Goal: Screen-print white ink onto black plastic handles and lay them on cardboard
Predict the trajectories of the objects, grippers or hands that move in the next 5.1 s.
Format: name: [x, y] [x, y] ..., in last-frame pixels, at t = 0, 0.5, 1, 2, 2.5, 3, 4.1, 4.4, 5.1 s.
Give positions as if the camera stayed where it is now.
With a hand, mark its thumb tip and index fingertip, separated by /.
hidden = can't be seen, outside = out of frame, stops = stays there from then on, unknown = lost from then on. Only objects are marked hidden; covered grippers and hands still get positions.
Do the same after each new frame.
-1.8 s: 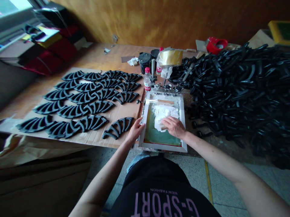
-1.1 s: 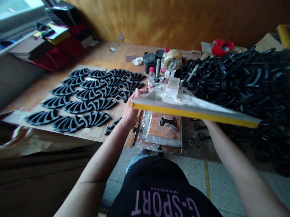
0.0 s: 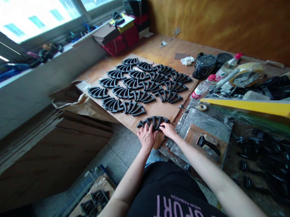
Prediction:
screen-printing frame with yellow edge: [251, 106] [251, 106] [251, 106] [251, 106] [251, 106] [215, 148] [268, 141] outside outside
small ink squeegee: [256, 96] [256, 96] [256, 96] [256, 96] [256, 96] [256, 96] [242, 129] [254, 126] [254, 126]
nested bunch of black plastic handles: [153, 122] [162, 113] [165, 105] [191, 124] stops
black plastic handle: [209, 145] [209, 145] [209, 145] [189, 143] [174, 143] stops
black plastic handle: hidden hidden hidden [249, 175] [210, 148] hidden hidden [211, 146] [205, 149]
left hand: [157, 132]/[152, 124] [163, 122]/[162, 119] [162, 115]/[161, 111] unknown
right hand: [160, 127]/[160, 126] [167, 122]/[169, 120] [174, 124]/[172, 119] [261, 179]/[253, 176] [212, 150]/[208, 148] [263, 150]/[252, 145] [230, 131]/[239, 118] [252, 142]/[251, 145] [202, 155]/[195, 154]

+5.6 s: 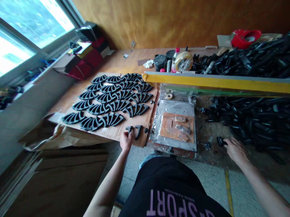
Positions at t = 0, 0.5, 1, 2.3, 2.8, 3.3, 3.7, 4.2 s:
screen-printing frame with yellow edge: [213, 84] [213, 84] [184, 122] [186, 119] [216, 83] [216, 83] [216, 83] [182, 123]
black plastic handle: [129, 131] [137, 130] stops
black plastic handle: [223, 142] [180, 124] hidden hidden [174, 123] [126, 132] [127, 132] [130, 133]
black plastic handle: hidden hidden hidden hidden hidden [214, 114] [181, 123] hidden
left hand: [132, 131]/[130, 132] [140, 110]/[140, 110] [155, 113]/[158, 113] [150, 106]/[157, 109] [172, 123]/[176, 128] [130, 131]/[129, 136] [141, 102]/[146, 103] [153, 117]/[158, 116]
right hand: [226, 143]/[222, 140] [180, 124]/[180, 124] unknown

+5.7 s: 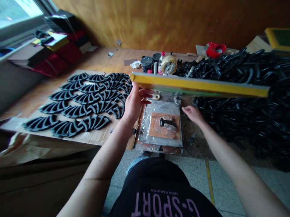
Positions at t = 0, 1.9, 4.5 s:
screen-printing frame with yellow edge: [195, 86] [167, 122] [196, 85]
left hand: [133, 84]/[146, 86] [144, 123]/[146, 119] [110, 136]/[107, 140]
right hand: [183, 107]/[185, 110] [191, 110]/[188, 107] [187, 115]/[183, 110]

